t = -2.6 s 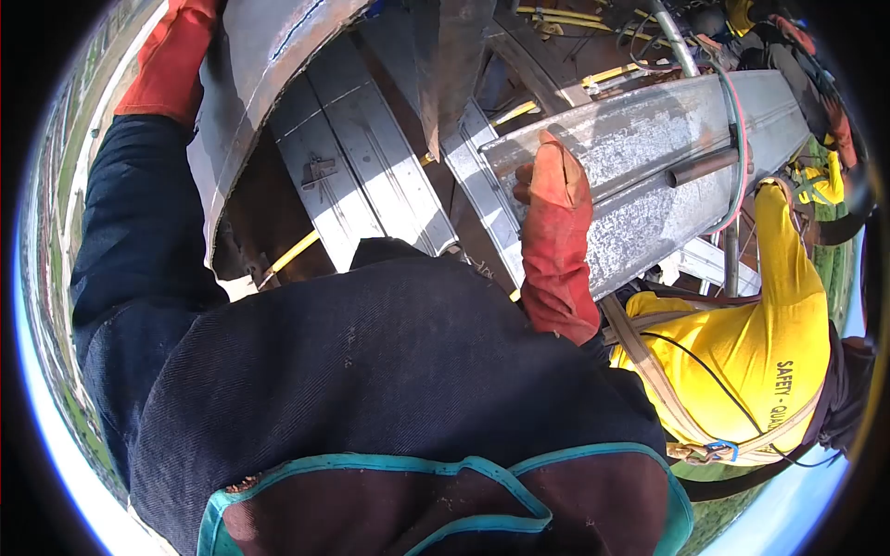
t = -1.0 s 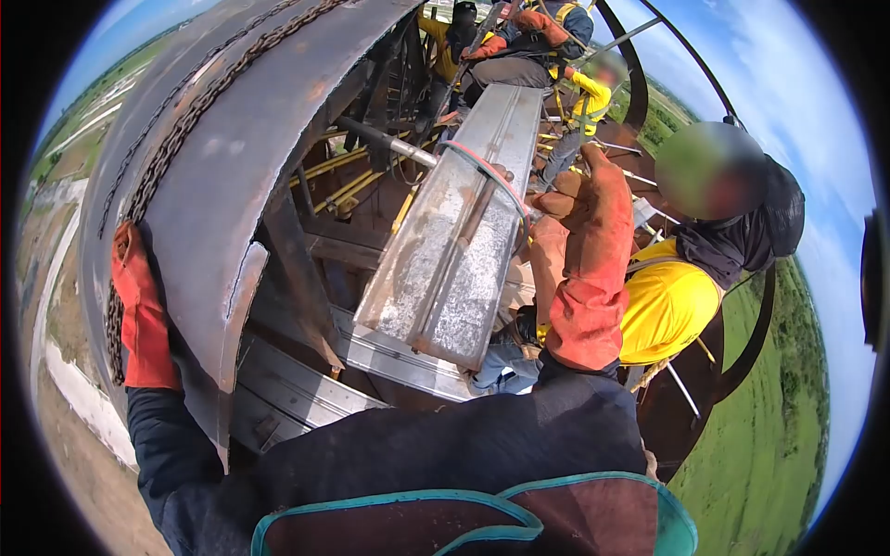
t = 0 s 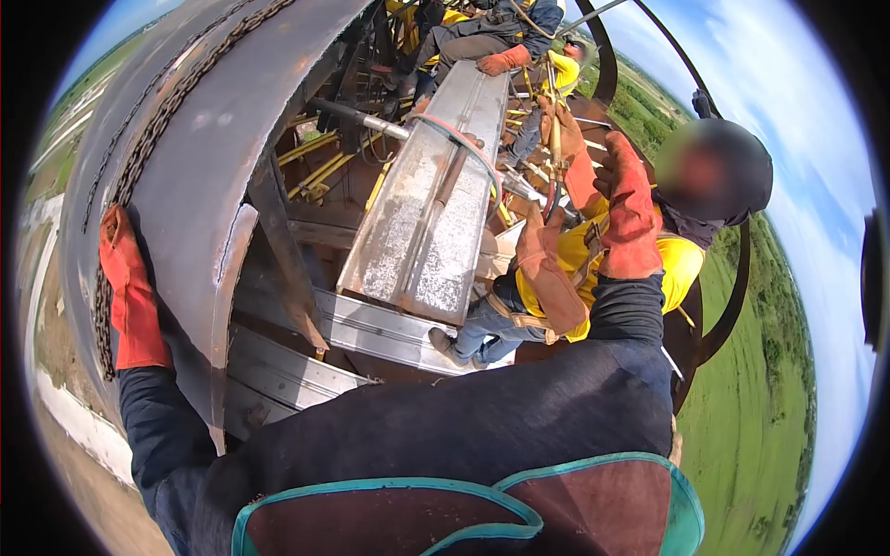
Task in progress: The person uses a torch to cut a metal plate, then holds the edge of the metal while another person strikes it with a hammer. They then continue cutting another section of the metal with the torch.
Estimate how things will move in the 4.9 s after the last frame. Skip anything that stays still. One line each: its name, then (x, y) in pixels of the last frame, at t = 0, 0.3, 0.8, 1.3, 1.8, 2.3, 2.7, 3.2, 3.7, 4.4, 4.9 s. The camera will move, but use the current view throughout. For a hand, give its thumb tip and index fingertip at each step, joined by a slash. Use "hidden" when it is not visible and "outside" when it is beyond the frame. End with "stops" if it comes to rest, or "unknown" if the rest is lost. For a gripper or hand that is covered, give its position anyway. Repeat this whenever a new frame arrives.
brass cutting torch: (555, 128) (555, 128) (545, 131) (533, 117) (373, 175) (298, 193) (290, 246) (279, 250) (297, 258) (356, 234) (396, 256)
left hand: (118, 209)/(119, 208) (118, 211)/(116, 207) (117, 214)/(115, 210) (118, 213)/(116, 211) (118, 215)/(118, 210) (119, 216)/(119, 209) (111, 274)/(122, 264) (305, 426)/(319, 404) (373, 424)/(377, 414) (461, 393)/(439, 370) (436, 387)/(427, 372)
right hand: (611, 134)/(603, 147) (574, 136)/(583, 155) (529, 134)/(531, 114) (509, 171)/(503, 166) (388, 276)/(387, 283) (270, 305)/(293, 322) (264, 344)/(287, 355) (261, 384)/(257, 363) (286, 356)/(280, 326) (450, 202)/(346, 212) (450, 214)/(385, 229)

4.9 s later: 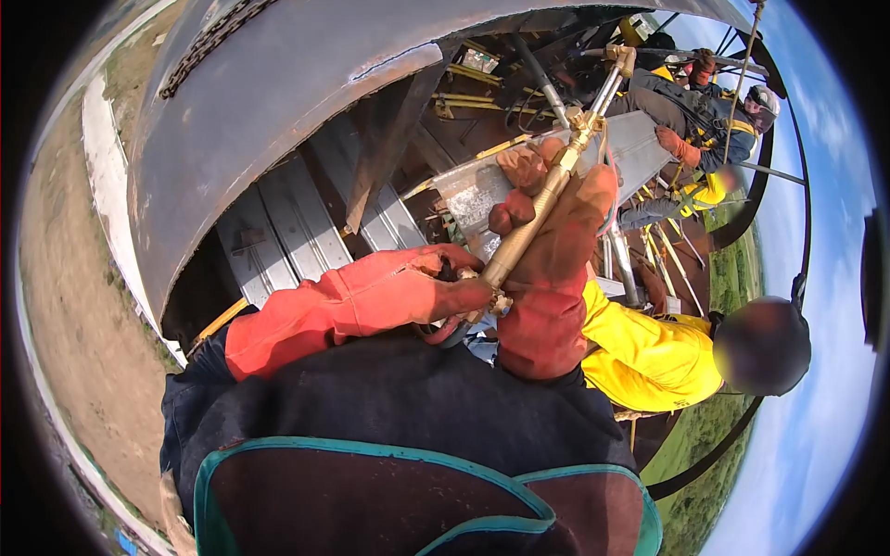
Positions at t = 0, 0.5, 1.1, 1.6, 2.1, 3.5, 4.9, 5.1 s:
brass cutting torch: (565, 164) (528, 154) (526, 146) (522, 144) (535, 153) (531, 150) (444, 193) (459, 199)
left hand: (492, 297)/(477, 286) (496, 309)/(461, 308) (484, 304)/(459, 300) (481, 301)/(455, 301) (460, 210)/(458, 196) (565, 105)/(541, 114) (458, 208)/(479, 206) (479, 220)/(496, 211)
right hand: (615, 178)/(551, 149) (589, 167)/(512, 143) (592, 166)/(512, 134) (581, 159)/(510, 135) (592, 169)/(520, 142) (590, 185)/(511, 165) (491, 232)/(441, 229) (505, 234)/(448, 233)

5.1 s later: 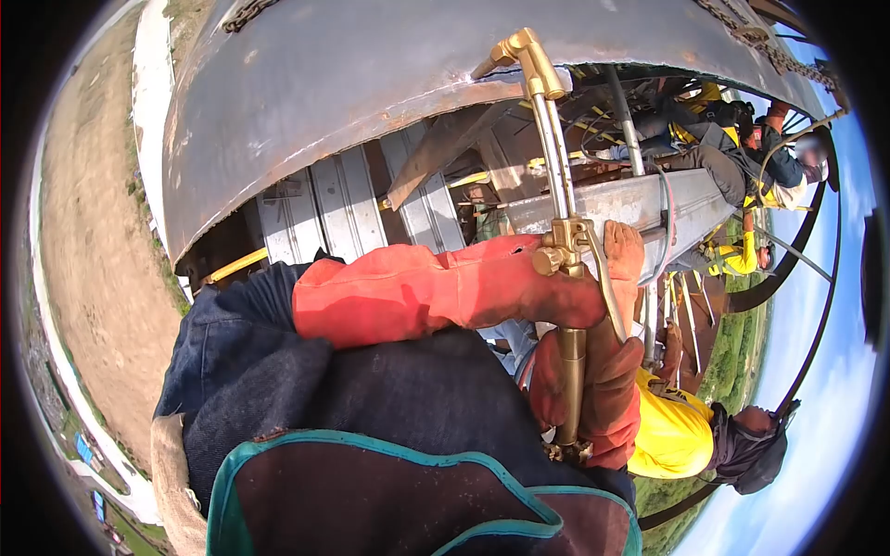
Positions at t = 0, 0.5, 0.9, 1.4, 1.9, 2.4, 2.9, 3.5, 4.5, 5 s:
right hand: (612, 337)/(544, 302) (618, 330)/(555, 305) (621, 334)/(554, 308) (608, 341)/(551, 308) (600, 336)/(553, 319) (597, 328)/(552, 321) (588, 329)/(552, 335) (589, 333)/(564, 356) stops

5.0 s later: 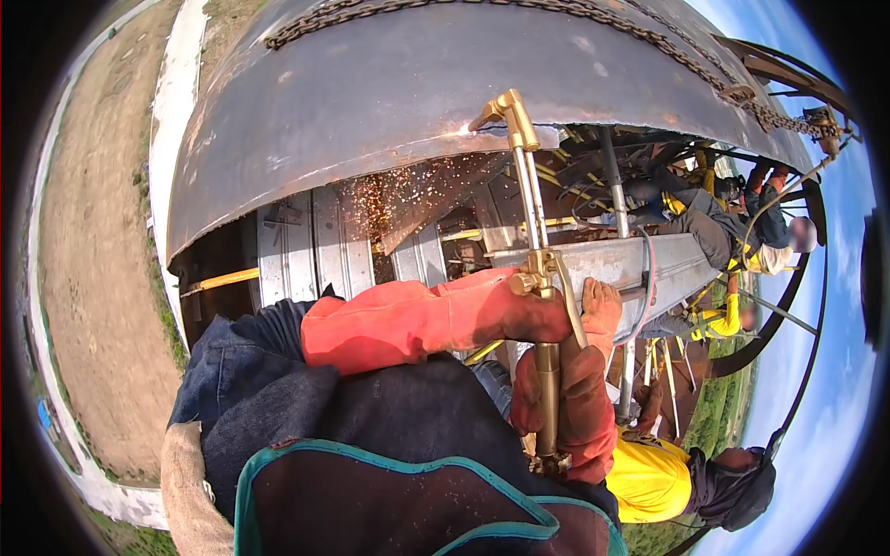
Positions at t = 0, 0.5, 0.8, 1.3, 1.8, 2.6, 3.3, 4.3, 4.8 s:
left hand: (558, 342)/(562, 336) (557, 342)/(567, 337) (557, 339)/(567, 331) (557, 340)/(566, 329) (556, 331)/(557, 328) (553, 329)/(562, 327) (545, 325)/(552, 331) (548, 333)/(545, 340) (549, 332)/(547, 336)
right hand: (557, 351)/(536, 380) (557, 351)/(536, 380) (556, 356)/(535, 384) (565, 356)/(539, 388) (574, 340)/(533, 367) (584, 348)/(540, 384) (556, 359)/(525, 368) (568, 353)/(535, 345) (555, 363)/(516, 322)

